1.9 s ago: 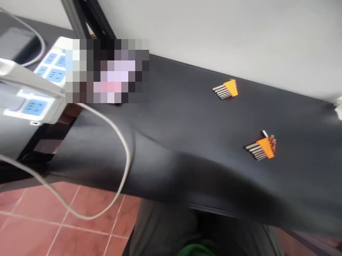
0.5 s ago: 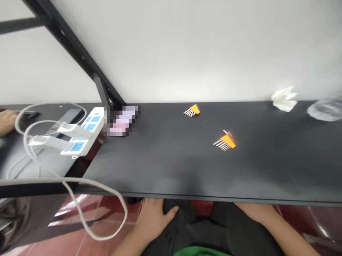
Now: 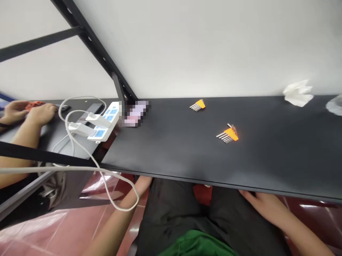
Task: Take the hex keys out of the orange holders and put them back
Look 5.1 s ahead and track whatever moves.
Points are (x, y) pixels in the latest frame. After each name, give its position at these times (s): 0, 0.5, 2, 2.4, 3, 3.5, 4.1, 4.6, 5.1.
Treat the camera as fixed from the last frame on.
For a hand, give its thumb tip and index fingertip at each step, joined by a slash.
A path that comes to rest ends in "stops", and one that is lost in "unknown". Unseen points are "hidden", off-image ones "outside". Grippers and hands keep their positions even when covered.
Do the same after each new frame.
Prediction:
orange hex key holder: (231, 134) (231, 134) (196, 141) (197, 143) (196, 139) (194, 138) (193, 135) (189, 133) (194, 135)
largest steel hex key: (221, 134) (221, 134) (187, 135) hidden hidden hidden hidden (207, 120) (207, 119)
large steel hex key: (223, 136) (223, 136) (188, 139) hidden hidden hidden hidden (208, 124) (208, 124)
medium steel hex key: (225, 138) (225, 138) hidden hidden hidden hidden hidden (210, 126) (210, 126)
right hand: (241, 186)/(237, 178) (234, 123)/(238, 125) (200, 134)/(199, 138) (201, 131)/(202, 138) (205, 133)/(200, 133) (204, 133)/(198, 130) (202, 132)/(201, 131) (214, 123)/(210, 120) (199, 133)/(200, 138)

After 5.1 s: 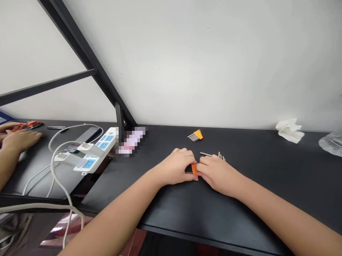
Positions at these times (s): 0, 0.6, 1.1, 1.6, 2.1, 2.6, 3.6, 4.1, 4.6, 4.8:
largest steel hex key: (208, 154) (208, 154) (208, 154) (208, 154) (208, 154) (208, 154) (208, 158) (207, 161) (212, 163) (213, 165)
left hand: (197, 180)/(194, 170) (191, 177)/(190, 166) (191, 176)/(191, 165) stops
right hand: (200, 172)/(201, 176) (218, 169)/(222, 176) (228, 166)/(227, 169) (222, 167)/(224, 172) unknown

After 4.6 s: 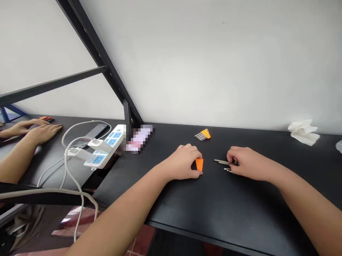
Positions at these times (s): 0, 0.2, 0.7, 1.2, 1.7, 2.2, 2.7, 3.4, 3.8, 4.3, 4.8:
orange hex key holder: (199, 164) (200, 164) (201, 162) (202, 160) (202, 160) (202, 156) (191, 143) (204, 153) (204, 158) (215, 153) (263, 210)
largest steel hex key: (223, 161) (224, 163) (214, 160) (215, 158) (215, 155) (208, 151) (196, 137) (210, 148) (211, 152) (221, 150) (262, 221)
large steel hex key: hidden hidden hidden hidden hidden hidden (225, 161) (215, 152) (213, 156) (223, 146) hidden
left hand: (202, 173)/(202, 161) (202, 173)/(201, 161) (204, 172)/(204, 159) (203, 168)/(205, 156) (204, 170)/(206, 158) (204, 165)/(204, 151) (191, 151)/(190, 140) (204, 163)/(203, 151) (204, 166)/(203, 153) (218, 158)/(215, 141) (215, 136)/(214, 132)
right hand: (233, 165)/(233, 166) (235, 165)/(236, 167) (225, 161)/(227, 164) (225, 158)/(227, 162) (227, 156)/(227, 159) (217, 163)/(210, 159) (233, 161)/(233, 164) (223, 156)/(221, 157) (220, 157)/(220, 159) (229, 145)/(231, 130) (234, 139)/(232, 135)

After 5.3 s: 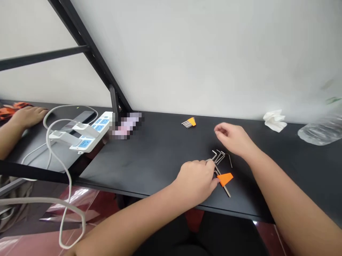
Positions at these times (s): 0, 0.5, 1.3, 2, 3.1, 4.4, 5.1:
orange hex key holder: (226, 178) (215, 178) (173, 126) (173, 137) (175, 139) (175, 135) (181, 139)
largest steel hex key: (223, 185) (210, 180) (175, 118) (173, 126) (176, 130) (177, 128) (183, 131)
large steel hex key: hidden hidden (185, 121) (183, 130) hidden (188, 133) (187, 136)
left hand: (219, 182)/(208, 175) (207, 168)/(204, 171) (176, 131)/(177, 126) (178, 133)/(176, 136) (180, 147)/(177, 142) (180, 143)/(180, 133) (185, 148)/(185, 138)
right hand: (219, 133)/(217, 134) (219, 178)/(223, 181) (173, 130)/(175, 136) (182, 128)/(184, 140) (181, 136)/(183, 143) (192, 128)/(193, 129) (187, 134)/(188, 133)

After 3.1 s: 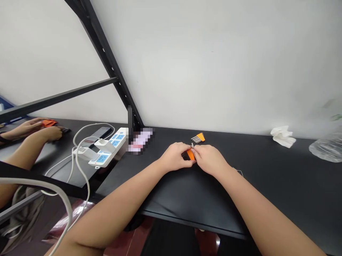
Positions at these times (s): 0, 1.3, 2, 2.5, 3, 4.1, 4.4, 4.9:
medium steel hex key: hidden hidden hidden (234, 175) (210, 166) (201, 148) (201, 148) hidden
left hand: (193, 161)/(190, 156) (193, 158)/(192, 148) (198, 162)/(197, 152) (191, 156)/(190, 148) stops
right hand: (194, 150)/(196, 158) (205, 144)/(206, 144) (200, 149)/(201, 148) (230, 159)/(230, 159) (216, 163)/(216, 163) (204, 142)/(207, 144) (204, 143)/(207, 145) (227, 154)/(225, 155)

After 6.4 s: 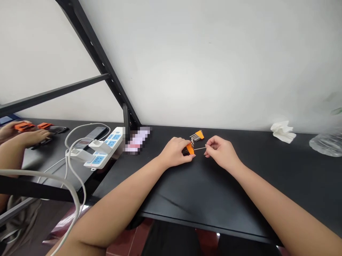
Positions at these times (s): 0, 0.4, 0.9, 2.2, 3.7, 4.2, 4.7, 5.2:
thin steel hex key: hidden hidden hidden (216, 168) (199, 152) (199, 151) (199, 152) (197, 154)
thinnest steel hex key: hidden hidden hidden (221, 171) (208, 160) stops
right hand: (206, 149)/(208, 148) (205, 150)/(207, 151) (200, 151)/(199, 156) (224, 163)/(225, 163) (204, 147)/(206, 148) (203, 147)/(205, 148) (200, 150)/(202, 153) (202, 153)/(208, 159)

